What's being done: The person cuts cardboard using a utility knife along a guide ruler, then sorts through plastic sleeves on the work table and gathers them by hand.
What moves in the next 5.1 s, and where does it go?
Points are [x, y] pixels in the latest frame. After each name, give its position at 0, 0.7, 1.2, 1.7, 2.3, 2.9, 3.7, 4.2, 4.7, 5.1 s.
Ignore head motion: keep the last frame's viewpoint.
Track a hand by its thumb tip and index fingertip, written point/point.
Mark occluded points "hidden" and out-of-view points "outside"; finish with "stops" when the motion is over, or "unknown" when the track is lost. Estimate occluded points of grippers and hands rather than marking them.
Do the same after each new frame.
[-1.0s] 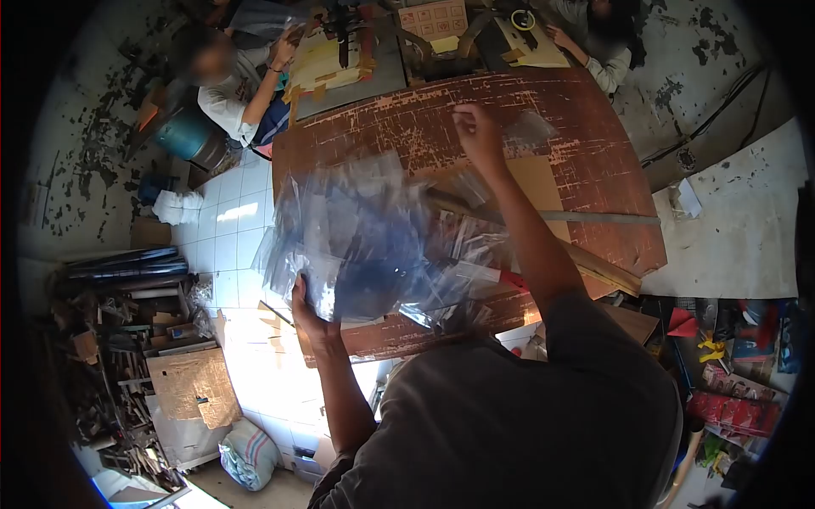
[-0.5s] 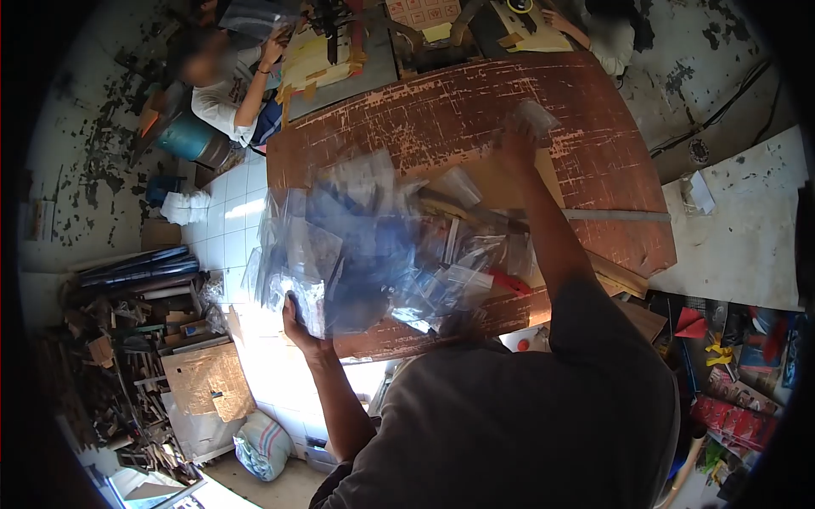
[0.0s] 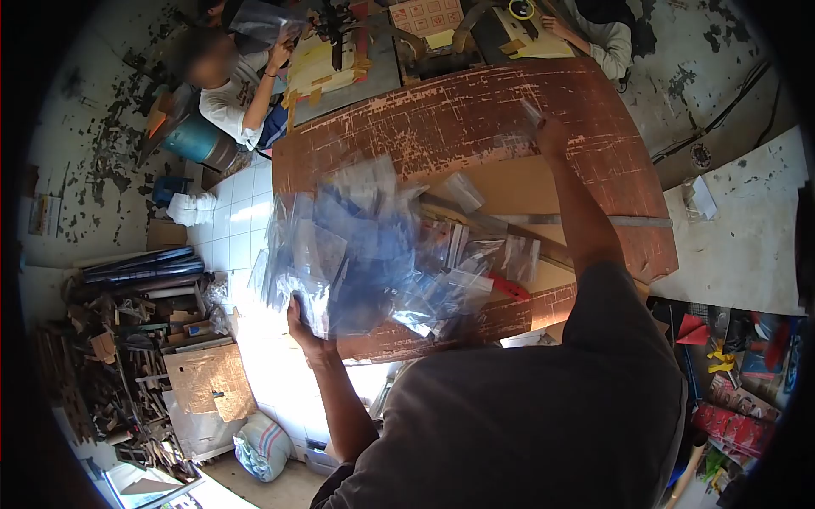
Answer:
bunch of clear plastic sleeves: [349, 252] [344, 260] [332, 273] [329, 270] [333, 273] [330, 278] [321, 280] [325, 270] [299, 242] [312, 270]
single clear plastic sleeve: [523, 122] [506, 33] [228, 271] [274, 274] [240, 289] [117, 337] hidden hidden hidden hidden
left hand: [289, 299]/[299, 282] [292, 294]/[300, 276] [291, 293]/[299, 270] [292, 293]/[299, 270] [294, 294]/[299, 271] [296, 294]/[303, 273] [286, 294]/[303, 271] [291, 286]/[295, 262] [235, 270]/[247, 245] [263, 296]/[268, 262]
right hand: [536, 118]/[542, 117] outside [280, 242]/[296, 231] [313, 289]/[286, 252] [241, 267]/[253, 251] [152, 283]/[153, 273] [340, 278]/[329, 254] [367, 259]/[370, 235] [427, 233]/[428, 189] [286, 222]/[298, 182]

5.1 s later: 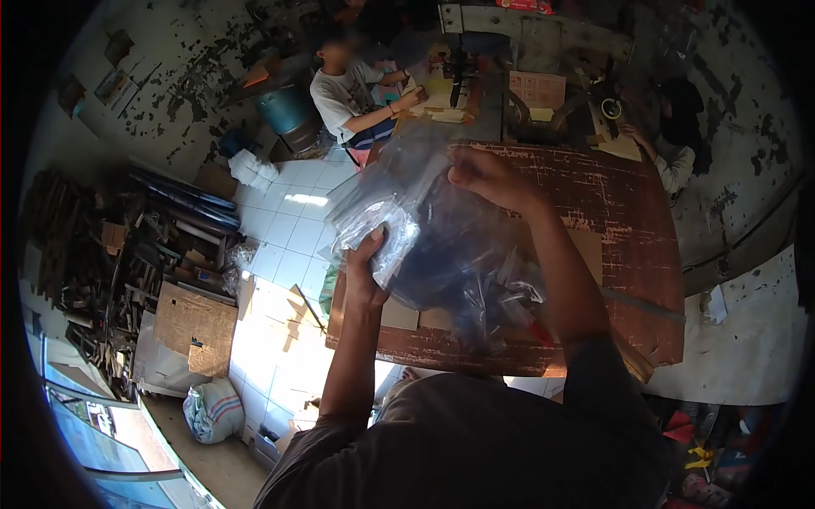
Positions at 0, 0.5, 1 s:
bunch of clear plastic sleeves: [430, 229] [418, 228] [325, 194]
left hand: [376, 232]/[385, 212] [390, 240]/[400, 219] [263, 161]/[289, 143]
right hand: [446, 177]/[446, 162] [421, 206]/[422, 165] [266, 111]/[299, 87]

